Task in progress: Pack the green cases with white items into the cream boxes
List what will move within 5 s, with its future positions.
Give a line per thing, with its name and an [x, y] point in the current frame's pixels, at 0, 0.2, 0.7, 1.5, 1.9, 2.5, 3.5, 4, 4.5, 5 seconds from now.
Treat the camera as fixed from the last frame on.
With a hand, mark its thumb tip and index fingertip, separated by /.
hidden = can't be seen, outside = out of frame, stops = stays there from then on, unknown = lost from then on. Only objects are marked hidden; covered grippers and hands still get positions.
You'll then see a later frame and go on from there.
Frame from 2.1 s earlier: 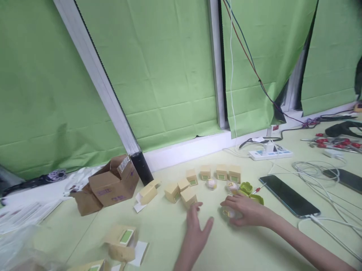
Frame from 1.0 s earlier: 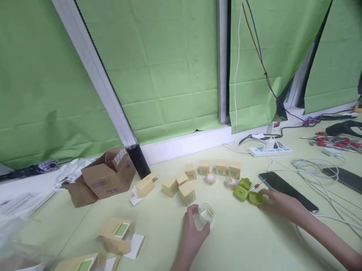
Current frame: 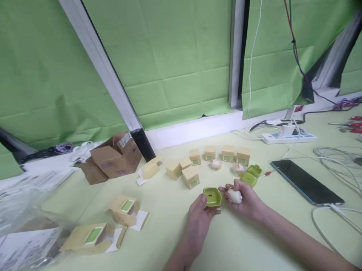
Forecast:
green case lid: [212, 197] [219, 203] [215, 202] [217, 203] [217, 205] [219, 203] [217, 206] [217, 204] [221, 206] [220, 209]
white figurine: [231, 191] [233, 195] [238, 200] [235, 205] [234, 203] [233, 200] [233, 205] [233, 205] [235, 200] [235, 211]
left hand: [206, 197]/[215, 193] [212, 201]/[221, 197] [209, 198]/[218, 197] [212, 201]/[221, 206] [215, 202]/[221, 210] [216, 208]/[217, 211] [210, 199]/[211, 209] [214, 203]/[214, 209] [219, 207]/[213, 210] [217, 207]/[207, 208]

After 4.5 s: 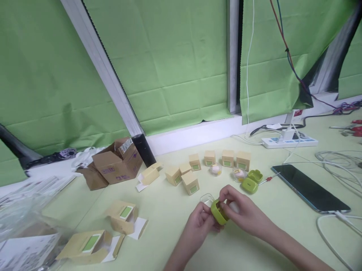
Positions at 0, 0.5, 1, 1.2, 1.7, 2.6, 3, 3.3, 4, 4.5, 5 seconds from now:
green case lid: [218, 212] [218, 215] [209, 200] [214, 205] [210, 214] [210, 217] [206, 205] [207, 206] [217, 199] [217, 218] [217, 218]
white figurine: [233, 206] [233, 217] [231, 192] [223, 195] [218, 214] [218, 214] [208, 212] [212, 213] [213, 211] hidden hidden
clear plastic case: [207, 200] [207, 200] [207, 200] [207, 200] [207, 200] [207, 200] [208, 204] [209, 207] [212, 216] [214, 222] [214, 223]
cream box with green label: [123, 217] [123, 217] [123, 217] [123, 217] [123, 217] [123, 217] [123, 217] [123, 217] [123, 217] [123, 217] [140, 213]
left hand: [218, 213]/[212, 217] [215, 213]/[205, 214] [206, 202]/[205, 190] [207, 204]/[209, 194] [210, 207]/[216, 203] [208, 207]/[218, 203] [213, 210]/[212, 201] [222, 221]/[212, 200] [217, 227]/[211, 203] [220, 237]/[205, 200] [147, 209]/[141, 200]
right hand: [222, 205]/[222, 203] [220, 228]/[213, 209] [230, 195]/[225, 181] [222, 202]/[219, 187] [217, 218]/[208, 207] [217, 222]/[207, 207] [223, 219]/[208, 204] [226, 216]/[211, 205] [220, 209]/[214, 190] [222, 227]/[206, 212] [225, 227]/[206, 212]

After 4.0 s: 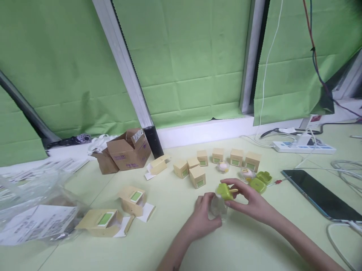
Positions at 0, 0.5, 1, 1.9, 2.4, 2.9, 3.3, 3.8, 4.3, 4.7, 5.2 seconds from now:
green case lid: [225, 192] [224, 209] [223, 210] [228, 179] [234, 194] hidden hidden hidden hidden hidden hidden
cream box with green label: [134, 200] [134, 200] [149, 197] [229, 221] [223, 214] [205, 201] [208, 204] [218, 206] [220, 202] stops
left hand: [223, 219]/[218, 196] [226, 227]/[212, 192] [156, 194]/[150, 186] [236, 234]/[224, 194] [225, 207]/[222, 192] [202, 193]/[205, 190] [207, 195]/[210, 190] [221, 211]/[214, 193] [221, 218]/[212, 193] [224, 218]/[211, 191] [222, 213]/[217, 193]
right hand: [228, 201]/[223, 183] [229, 219]/[214, 203] [230, 220]/[213, 203] [231, 183]/[225, 180] [226, 189]/[220, 195] unknown

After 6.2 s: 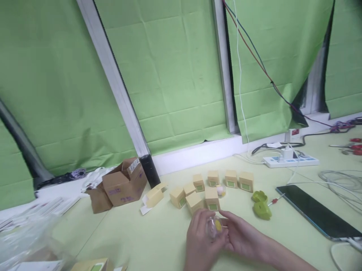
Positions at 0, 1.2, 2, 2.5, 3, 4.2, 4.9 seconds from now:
green case lid: [262, 211] [218, 228] [214, 220] [214, 220] [216, 223] [221, 236] [223, 239]
pinkish white figurine: [213, 227] [233, 225] [233, 219] [233, 219] [232, 230] [233, 232] [223, 221]
clear plastic case: [213, 228] [220, 250] [220, 250] [220, 250] [220, 250] hidden hidden
left hand: [222, 231]/[217, 217] [216, 230]/[216, 215] [211, 223]/[213, 216] [214, 224]/[213, 226] [218, 229]/[215, 229] [216, 230]/[213, 231] [210, 222]/[228, 232]
right hand: [217, 213]/[214, 223] [228, 240]/[218, 228] [216, 217]/[214, 213] [218, 218]/[218, 220] [219, 226]/[216, 235] [222, 247]/[218, 227] [222, 232]/[214, 213]

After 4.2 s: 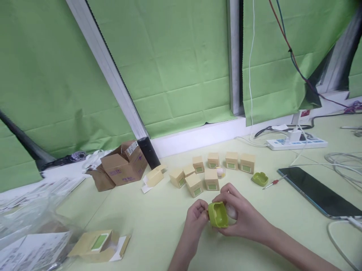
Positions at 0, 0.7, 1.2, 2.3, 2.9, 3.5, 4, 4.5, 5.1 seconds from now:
green case lid: [218, 215] [219, 217] [211, 218] stops
pinkish white figurine: [231, 212] [221, 203] [218, 214] [220, 215] [219, 218] [219, 215] [222, 215] [221, 217] [218, 215]
left hand: [213, 210]/[210, 210] [207, 202]/[225, 211] [211, 206]/[224, 204] [210, 207]/[220, 204] [213, 210]/[222, 209] [219, 214]/[226, 219] [220, 219]/[228, 214] [219, 220]/[225, 208] [211, 211]/[224, 208]
right hand: [218, 225]/[215, 207] [219, 212]/[212, 195] [219, 219]/[204, 208] [218, 223]/[208, 214] [219, 224]/[208, 218] [222, 228]/[215, 233] [223, 227]/[211, 219] [223, 227]/[211, 222] [221, 227]/[208, 205]

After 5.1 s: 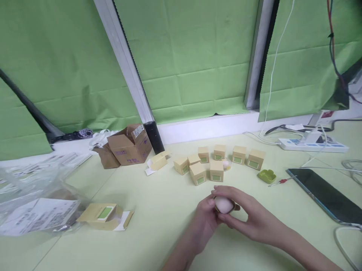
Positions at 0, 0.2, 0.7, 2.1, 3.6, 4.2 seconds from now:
green case lid: [217, 206] [215, 196] [229, 192] [221, 208] [246, 171] [231, 182]
pinkish white figurine: [223, 204] [211, 203] [219, 191] hidden [237, 172] hidden
clear plastic case: hidden hidden [217, 212] [216, 214] [235, 172] hidden
cream box with green label: [158, 161] [158, 161] [158, 161] [158, 161] [214, 197] [202, 189]
left hand: [217, 199]/[230, 198] [217, 195]/[220, 195] [211, 200]/[210, 189] [230, 236]/[217, 207] [211, 194]/[193, 174] [204, 190]/[185, 182]
right hand: [226, 215]/[215, 193] [228, 205]/[218, 188] [223, 201]/[220, 185] [223, 222]/[211, 207] [240, 174]/[236, 164] [230, 184]/[220, 181]

